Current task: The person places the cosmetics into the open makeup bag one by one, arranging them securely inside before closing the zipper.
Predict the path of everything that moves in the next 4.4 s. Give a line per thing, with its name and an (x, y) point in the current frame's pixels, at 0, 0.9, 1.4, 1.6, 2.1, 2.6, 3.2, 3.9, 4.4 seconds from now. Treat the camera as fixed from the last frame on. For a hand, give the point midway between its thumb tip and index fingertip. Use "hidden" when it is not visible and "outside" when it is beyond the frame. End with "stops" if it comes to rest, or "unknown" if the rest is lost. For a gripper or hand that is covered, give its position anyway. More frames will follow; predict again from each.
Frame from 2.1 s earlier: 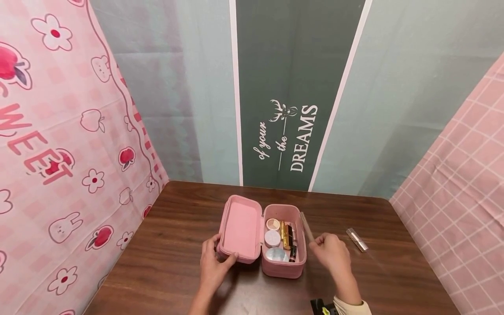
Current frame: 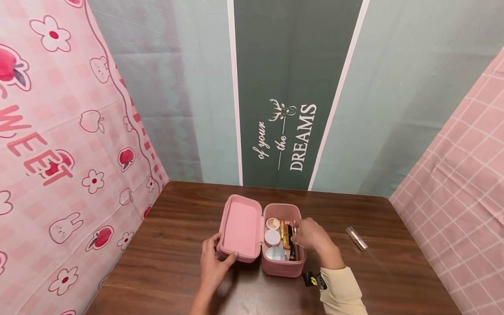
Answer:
right hand: (301, 238) (312, 251) (326, 254) (331, 257) (345, 261) (354, 262) (365, 257) (374, 250) (374, 248)

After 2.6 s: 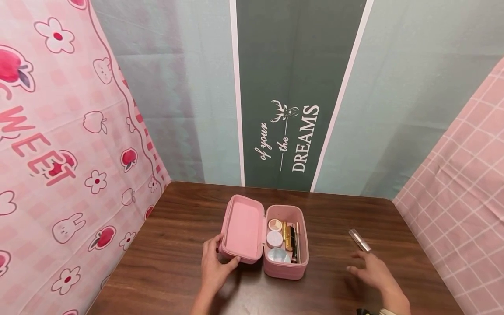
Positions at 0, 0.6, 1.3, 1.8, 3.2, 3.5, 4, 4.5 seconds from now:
right hand: (357, 265) (368, 260) (377, 252) (377, 250) (372, 255) (373, 253) (373, 248) (366, 255)

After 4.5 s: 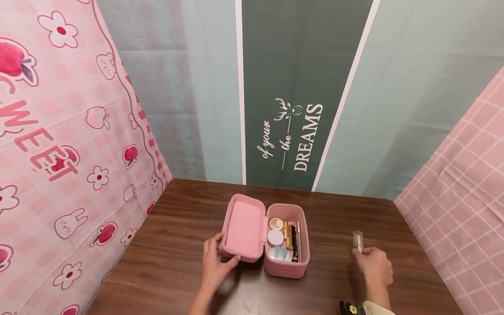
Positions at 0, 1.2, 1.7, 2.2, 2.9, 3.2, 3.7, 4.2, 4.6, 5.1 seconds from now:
clear lipstick tube with metallic core: (358, 242) (325, 232) (317, 233) (312, 235) (302, 238) (301, 239) (286, 256) stops
right hand: (367, 255) (333, 246) (328, 251) (322, 252) (313, 251) (310, 246) (306, 249) (307, 250) (306, 246) (310, 257)

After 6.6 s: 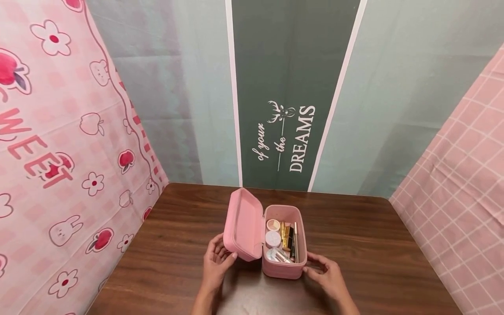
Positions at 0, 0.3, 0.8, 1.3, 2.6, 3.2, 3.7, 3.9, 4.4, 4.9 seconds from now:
pink makeup case with silver handle: (267, 235) (269, 235) (273, 234) (277, 235) (285, 237) (284, 237) stops
left hand: (235, 247) (240, 246) (251, 245) (263, 244) (274, 250) (266, 247) (263, 251) (263, 254) (259, 258) (258, 258)
right hand: (311, 266) (311, 265) (311, 266) (312, 265) (315, 260) (292, 232) (284, 234) (284, 234) (283, 229) (282, 230)

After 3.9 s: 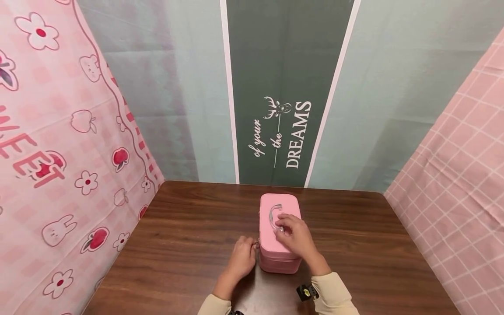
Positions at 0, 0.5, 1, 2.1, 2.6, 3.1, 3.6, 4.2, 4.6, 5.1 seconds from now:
right hand: (281, 230) (280, 225) (279, 226) (277, 224) (275, 221) (274, 222) (274, 220) (277, 214) (277, 214) (296, 217)

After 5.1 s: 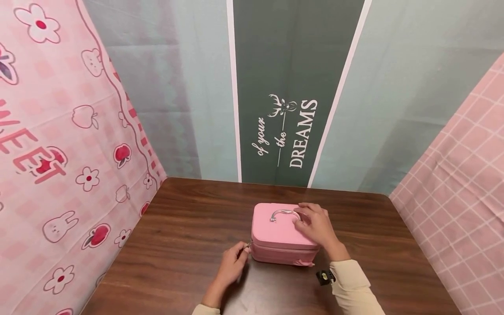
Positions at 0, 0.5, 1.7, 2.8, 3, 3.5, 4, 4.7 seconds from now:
pink makeup case with silver handle: (285, 233) (284, 231) (279, 235) (276, 232) (276, 229) (275, 229) (277, 229) (280, 223)
left hand: (253, 255) (254, 253) (257, 250) (258, 241) (261, 246) (261, 248) (261, 249) (259, 252)
right hand: (300, 218) (303, 219) (299, 218) (296, 214) (298, 213) (295, 213) (290, 210) (298, 211)

